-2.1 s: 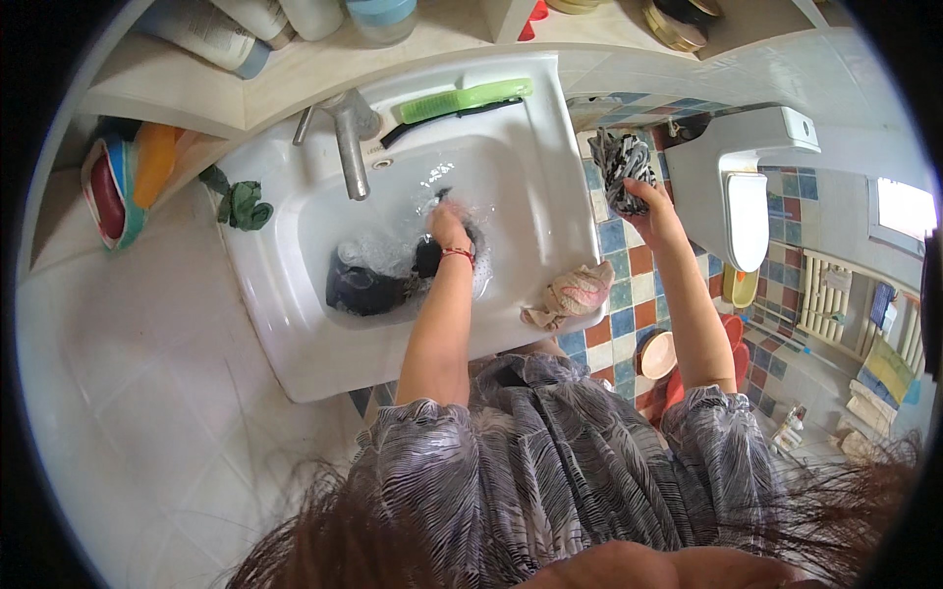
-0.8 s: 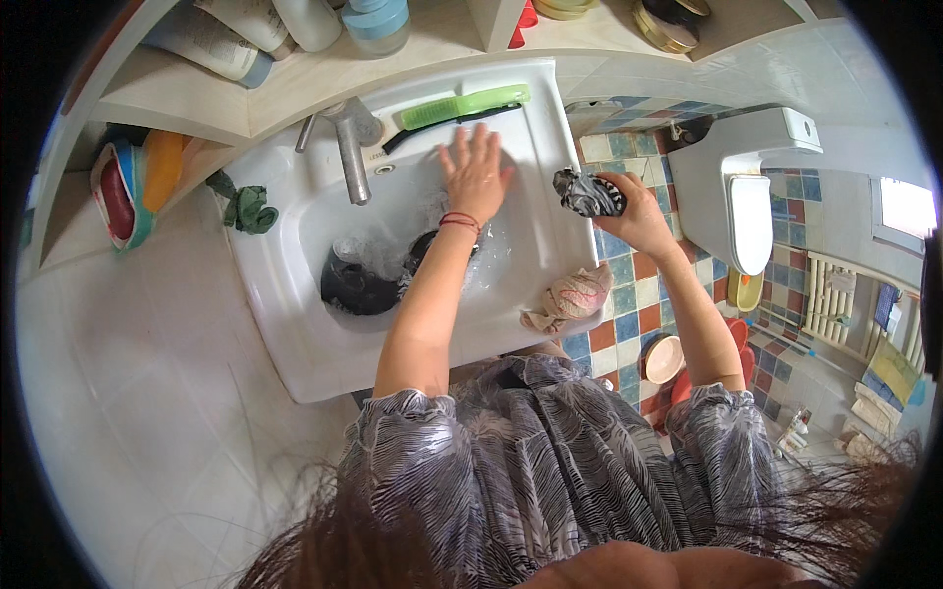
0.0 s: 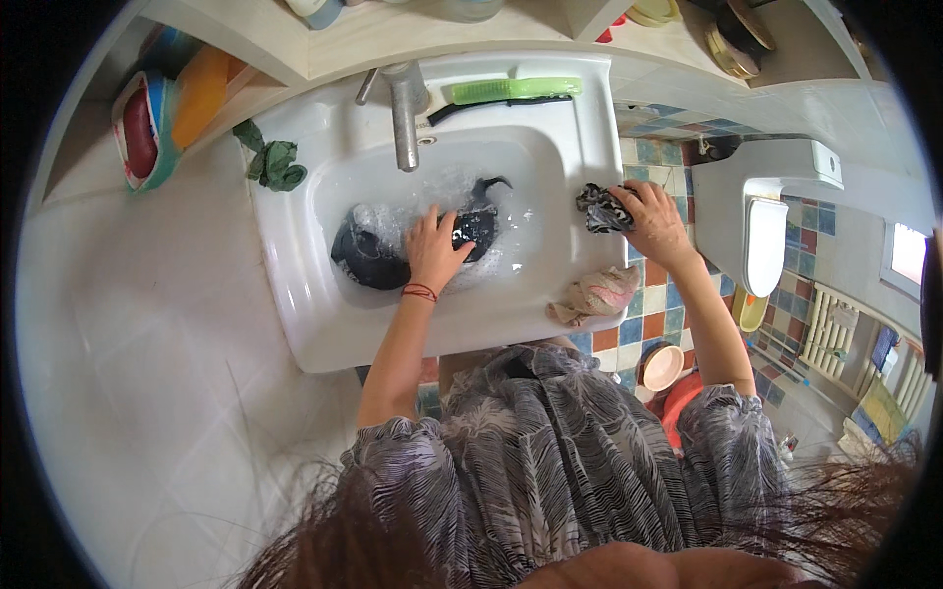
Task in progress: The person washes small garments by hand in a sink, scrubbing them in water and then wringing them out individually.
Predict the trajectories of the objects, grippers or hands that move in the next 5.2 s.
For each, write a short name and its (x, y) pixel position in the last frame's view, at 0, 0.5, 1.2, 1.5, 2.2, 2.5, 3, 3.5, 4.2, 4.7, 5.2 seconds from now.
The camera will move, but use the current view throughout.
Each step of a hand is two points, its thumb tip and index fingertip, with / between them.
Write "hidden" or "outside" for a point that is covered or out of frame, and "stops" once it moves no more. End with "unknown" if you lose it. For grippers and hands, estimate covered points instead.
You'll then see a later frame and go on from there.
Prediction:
black lace garment with straps: (413, 246) (395, 248) (379, 220) (390, 205) (384, 194) (384, 200) (382, 200) (381, 198) (393, 195) (368, 206) (420, 221)
left hand: (467, 244)/(450, 212) (448, 247)/(436, 235) (414, 243)/(389, 215) (401, 219)/(388, 208) (393, 229)/(388, 223) (397, 213)/(403, 207) (391, 215)/(387, 207) (399, 212)/(407, 210) (397, 216)/(384, 215) (387, 214)/(410, 205) (419, 238)/(409, 229)
right hand: (626, 228)/(613, 186) (606, 226)/(590, 191) (433, 212)/(435, 189) (448, 208)/(455, 197) (445, 200)/(449, 179) (440, 221)/(443, 208) (442, 198)/(446, 185) (417, 229)/(418, 210) (438, 197)/(440, 191) (396, 235)/(393, 220) (461, 192)/(467, 184)

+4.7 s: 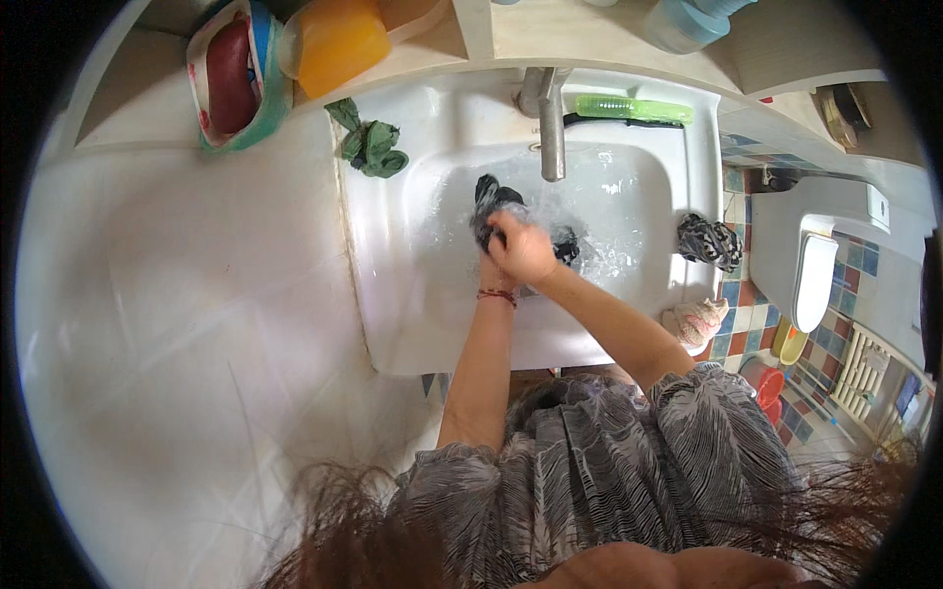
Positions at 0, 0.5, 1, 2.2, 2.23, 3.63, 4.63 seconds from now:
black lace garment with straps: (504, 211) (545, 230) (528, 198) (523, 200) (524, 200) (510, 213) (499, 228)
left hand: (487, 216)/(508, 209) (511, 243)/(501, 233) (534, 239)/(526, 227) (487, 212)/(493, 204) (492, 213)/(488, 204) (477, 218)/(502, 218) (492, 229)/(513, 220)
right hand: (495, 239)/(493, 223) (557, 202)/(561, 195) (559, 188)/(566, 173) (539, 191)/(548, 181) (541, 193)/(552, 181) (496, 245)/(504, 234) (492, 242)/(493, 236)

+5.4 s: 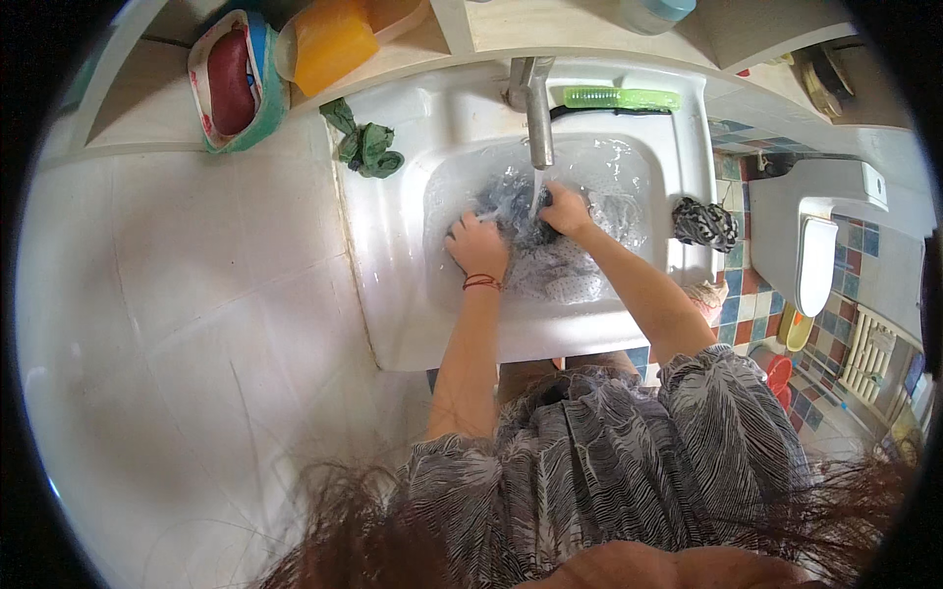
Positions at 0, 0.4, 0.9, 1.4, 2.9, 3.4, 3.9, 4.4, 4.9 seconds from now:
black lace garment with straps: (519, 211) (523, 198) (522, 214) (513, 218) (513, 208) (488, 192) (502, 248) (564, 263) (574, 294)
left hand: (499, 237)/(485, 221) (455, 223)/(452, 214) (498, 226)/(490, 226) (476, 224)/(468, 218) (526, 245)/(515, 228) (460, 226)/(478, 207) (452, 246)/(493, 205) (553, 243)/(525, 208) (565, 252)/(556, 242)
right hand: (550, 210)/(547, 193) (578, 183)/(569, 162) (561, 200)/(547, 188) (542, 219)/(540, 201) (512, 218)/(515, 210) (526, 275)/(477, 205) (514, 266)/(505, 213) (561, 294)/(545, 270) (573, 288)/(560, 302)

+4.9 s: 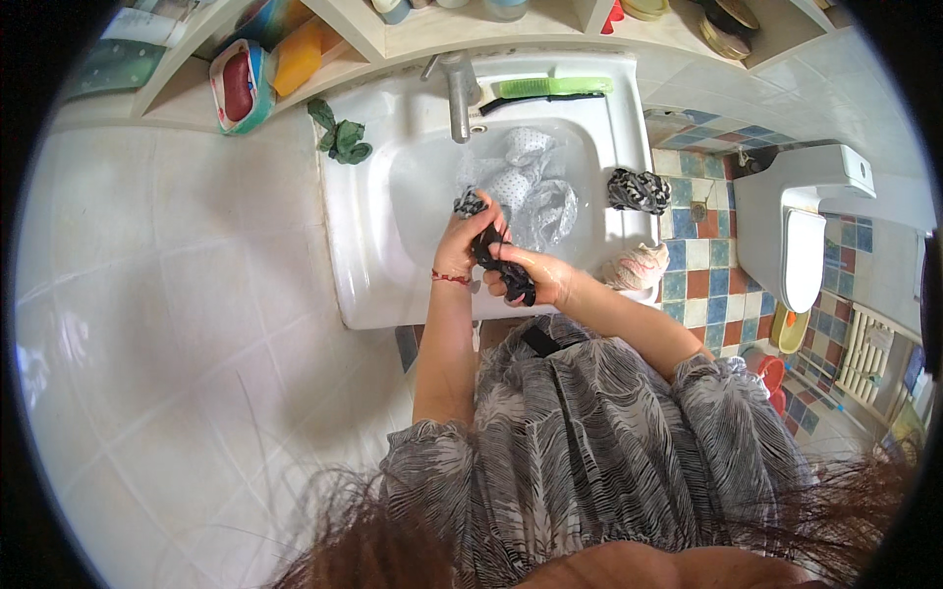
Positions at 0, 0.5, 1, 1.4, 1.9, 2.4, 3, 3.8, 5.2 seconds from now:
black lace garment with straps: (492, 247) (493, 214) (582, 197) (635, 187) (629, 188) (650, 188) stops
white dotted underwear: (530, 184) (530, 184) (530, 184) (530, 184) (530, 184) (505, 189) (492, 190) (471, 207) (474, 185)
left hand: (489, 215)/(484, 209) (493, 200)/(486, 197) (570, 203)/(558, 176) (603, 207)/(594, 191) (624, 252)/(613, 230) (528, 240)/(522, 221) (452, 212)/(464, 208) (457, 210)/(446, 204) (444, 192)/(466, 187)
right hand: (496, 246)/(488, 261) (505, 235)/(511, 224) (587, 225)/(602, 194) (645, 215)/(655, 160) (651, 173)/(659, 149) (531, 204)/(532, 175) (486, 213)/(485, 210) (489, 208)/(492, 180) (462, 219)/(469, 201)

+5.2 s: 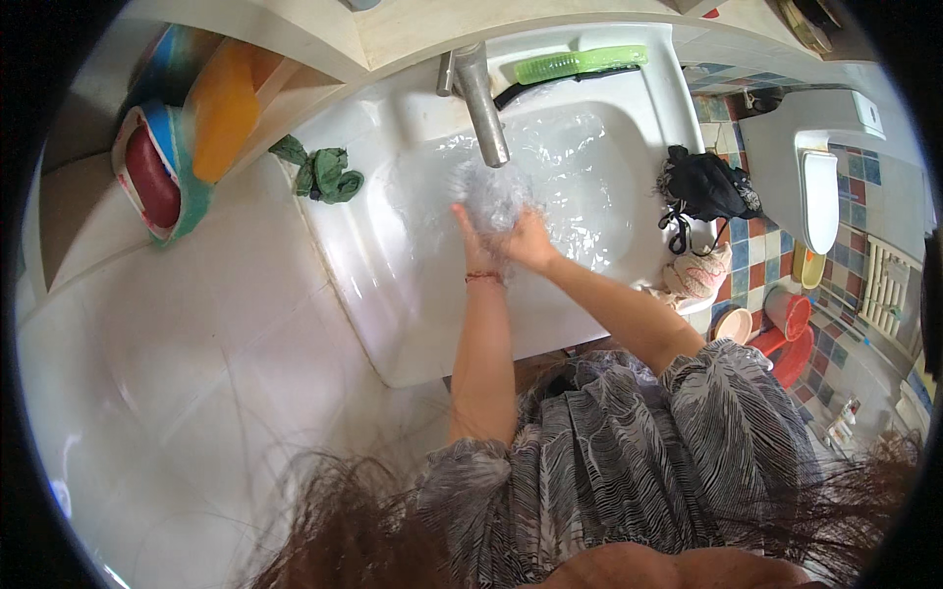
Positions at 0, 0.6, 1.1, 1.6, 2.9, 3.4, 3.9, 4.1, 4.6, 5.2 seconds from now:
white dotted underwear: (495, 196) (494, 206) (489, 207) (473, 241) (498, 209) (496, 213) (472, 260) (460, 295) (469, 237) (488, 213)
left hand: (457, 205)/(478, 191) (460, 222)/(468, 205) (456, 208)/(475, 194) (458, 225)/(471, 204) (452, 231)/(463, 213) (472, 248)/(453, 226) (354, 303)/(359, 279) (303, 339)/(299, 305) (396, 244)/(390, 222) (488, 242)/(476, 232)
right hand: (486, 235)/(488, 209) (500, 181)/(511, 164) (486, 231)/(489, 203) (472, 210)/(480, 196) (509, 185)/(522, 163) (543, 214)/(533, 197) (614, 135)/(591, 120) (667, 88)/(637, 77) (542, 146)/(539, 146) (564, 177)/(560, 162)

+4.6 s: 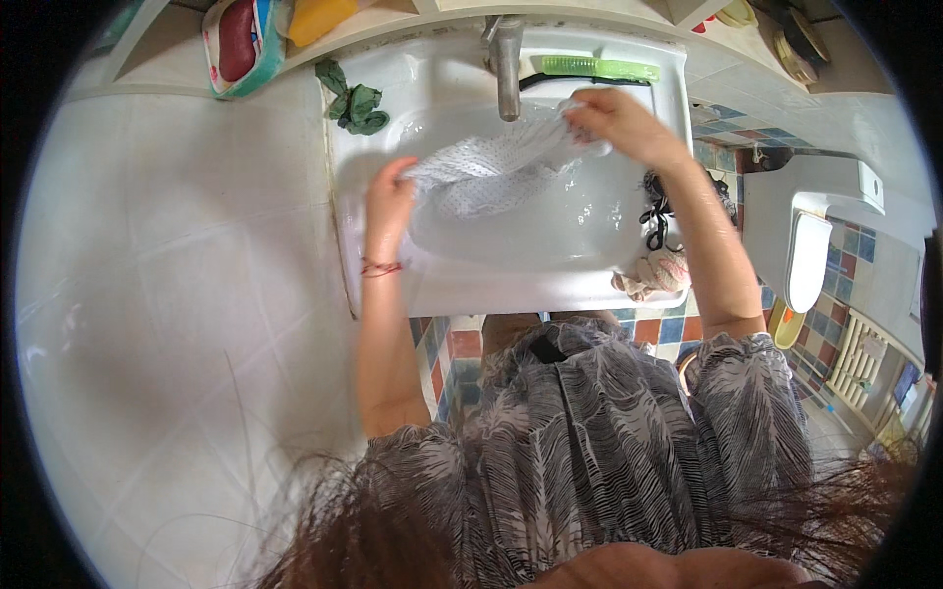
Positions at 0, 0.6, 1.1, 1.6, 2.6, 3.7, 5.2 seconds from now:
white dotted underwear: (489, 166) (502, 172) (501, 184) (500, 164) (513, 176) (479, 185) (464, 185)
left hand: (409, 180)/(409, 161) (491, 211)/(483, 199) (479, 213)/(471, 210) (385, 197)/(394, 185) (486, 219)/(482, 221) (217, 246)/(228, 213) (139, 204)/(104, 134)
right hand: (569, 114)/(566, 119) (575, 168)/(574, 155) (560, 169)/(562, 163) (623, 114)/(611, 102) (554, 213)/(555, 196) (759, 75)/outside unknown

